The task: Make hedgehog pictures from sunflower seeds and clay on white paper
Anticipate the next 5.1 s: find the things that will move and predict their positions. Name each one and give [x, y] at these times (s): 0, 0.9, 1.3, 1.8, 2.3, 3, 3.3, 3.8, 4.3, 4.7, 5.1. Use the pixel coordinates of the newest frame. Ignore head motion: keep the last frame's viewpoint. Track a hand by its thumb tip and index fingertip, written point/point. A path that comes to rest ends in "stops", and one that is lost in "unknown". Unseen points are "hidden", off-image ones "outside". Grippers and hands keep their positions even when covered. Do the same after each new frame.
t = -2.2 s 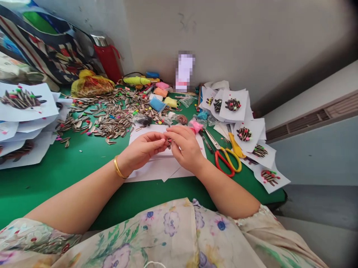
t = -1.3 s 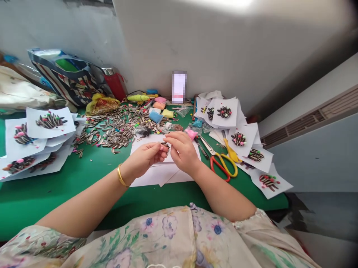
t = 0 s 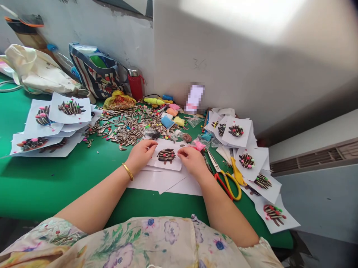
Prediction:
left hand: [156, 146]/[158, 145] [158, 151]/[162, 152] [157, 151]/[161, 152] [157, 151]/[160, 152] [156, 150]/[160, 152] [155, 152]/[164, 151] stops
right hand: [180, 155]/[177, 155] [170, 150]/[169, 151] stops

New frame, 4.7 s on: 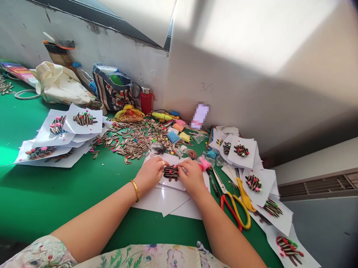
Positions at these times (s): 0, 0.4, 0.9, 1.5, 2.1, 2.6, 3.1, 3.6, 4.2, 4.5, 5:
white card with sunflower seed hedgehog: [171, 173] [171, 172] [172, 173] [173, 172] [173, 172] [175, 174] [175, 173] [167, 160] [182, 163] [150, 147] [57, 115]
left hand: [162, 167]/[169, 167] [162, 167]/[171, 166] [161, 169]/[173, 166] [158, 163]/[163, 161] [157, 164]/[159, 159] [158, 159]/[159, 154] [162, 166]/[159, 168] [153, 159]/[153, 158] [166, 161]/[163, 161] [139, 153]/[139, 148] [73, 126]/[64, 119]
right hand: [180, 167]/[176, 167] [179, 168]/[175, 168] [180, 168]/[176, 168] [191, 169]/[187, 165] [187, 172]/[186, 159] [189, 167]/[188, 168] [192, 164]/[191, 164] [186, 163]/[182, 167] [191, 167]/[189, 166] [190, 165]/[184, 164] [186, 167]/[179, 166]

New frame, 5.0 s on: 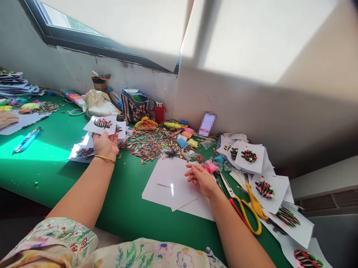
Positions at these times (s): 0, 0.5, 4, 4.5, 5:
left hand: [108, 133]/[103, 127] [103, 135]/[113, 131] unknown
right hand: [192, 166]/[187, 166] [191, 166]/[187, 166] [170, 218]/[161, 218] [186, 185]/[182, 183] [176, 183]/[172, 180]

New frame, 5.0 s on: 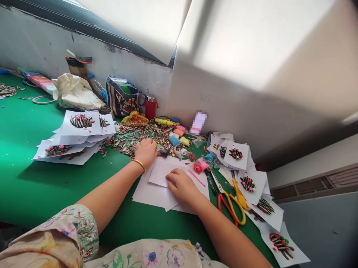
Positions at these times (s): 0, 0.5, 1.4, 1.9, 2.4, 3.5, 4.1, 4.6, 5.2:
black pen: [211, 183] [211, 183] [207, 173] [204, 166] [188, 180] [193, 172] [180, 184] stops
small blank white card: [166, 173] [173, 176] [175, 180] [176, 175] [175, 177] [171, 174] stops
left hand: [158, 152]/[155, 150] [172, 172]/[173, 169] [176, 207]/[184, 187] [170, 192]/[176, 173] [173, 186]/[179, 172] [167, 175]/[170, 177] [165, 173]/[169, 175] [165, 173]/[168, 175] unknown
right hand: [169, 183]/[165, 180] [175, 185]/[172, 180] [209, 166]/[207, 158] [194, 163]/[195, 163] [181, 172]/[181, 170] [188, 165]/[182, 164] [170, 182]/[167, 181] stops

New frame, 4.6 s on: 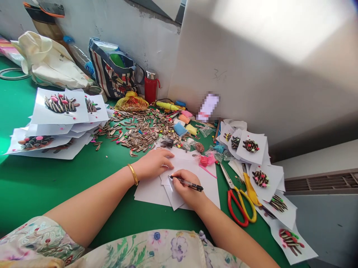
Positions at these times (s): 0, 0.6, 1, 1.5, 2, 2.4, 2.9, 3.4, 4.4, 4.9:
black pen: [187, 183] [187, 183] [190, 179] [187, 183] [187, 184] [192, 181] [192, 179] [191, 179] [194, 179] [196, 178]
right hand: [175, 179]/[172, 177] [176, 178]/[172, 178] [180, 175]/[176, 175] [175, 180]/[171, 178] [176, 180]/[172, 178] [181, 178]/[177, 179] [181, 175]/[177, 174] [180, 175]/[176, 173] [183, 176]/[180, 178] [184, 175]/[180, 175]

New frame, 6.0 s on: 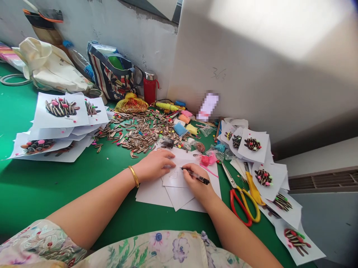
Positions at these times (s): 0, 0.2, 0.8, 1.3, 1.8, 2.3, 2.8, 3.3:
black pen: [195, 175] [200, 174] [210, 173] [198, 185] [198, 185] [208, 181] [212, 182] [201, 186]
left hand: [169, 169]/[175, 168] [169, 169]/[175, 168] [170, 169]/[175, 169] [171, 182]/[175, 167] stops
right hand: [185, 171]/[182, 169] [191, 170]/[187, 169] [198, 171]/[195, 173] [185, 182]/[182, 181] [186, 181]/[183, 181] [197, 177]/[195, 180] [199, 177]/[196, 179] [190, 181]/[187, 182]

